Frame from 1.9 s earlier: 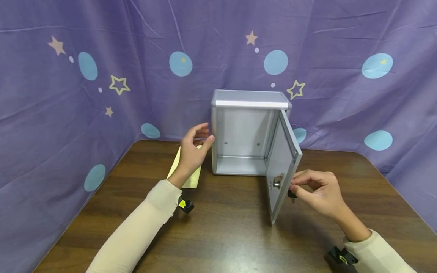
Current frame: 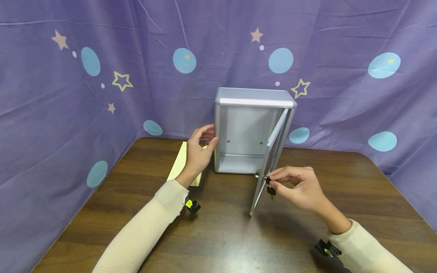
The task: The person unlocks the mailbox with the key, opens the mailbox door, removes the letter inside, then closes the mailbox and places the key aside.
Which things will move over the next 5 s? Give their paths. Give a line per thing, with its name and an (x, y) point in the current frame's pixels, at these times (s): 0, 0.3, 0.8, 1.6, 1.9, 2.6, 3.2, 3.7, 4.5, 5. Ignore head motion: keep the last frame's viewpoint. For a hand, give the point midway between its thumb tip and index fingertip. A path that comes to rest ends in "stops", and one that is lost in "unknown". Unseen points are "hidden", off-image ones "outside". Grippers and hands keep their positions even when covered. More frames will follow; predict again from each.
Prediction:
silver mailbox door with red characters: (270, 159) (267, 158) (263, 156) (258, 152) (256, 151) (253, 147) (252, 145) (252, 142) stops
bunch of black-headed keys: (270, 187) (264, 184) (257, 181) (244, 173) (241, 170) (236, 163) (232, 158) (230, 154) (230, 150) (230, 148)
right hand: (268, 183) (262, 181) (253, 179) (239, 170) (237, 168) (231, 162) (227, 156) (225, 152) (224, 147) (222, 148)

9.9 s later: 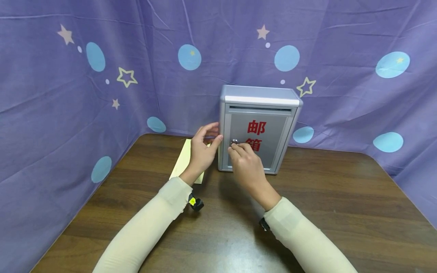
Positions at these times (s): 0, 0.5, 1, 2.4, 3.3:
bunch of black-headed keys: (233, 146) (233, 146) (233, 147) (242, 185) (242, 187)
right hand: (226, 150) (226, 150) (227, 152) (232, 178) (238, 176)

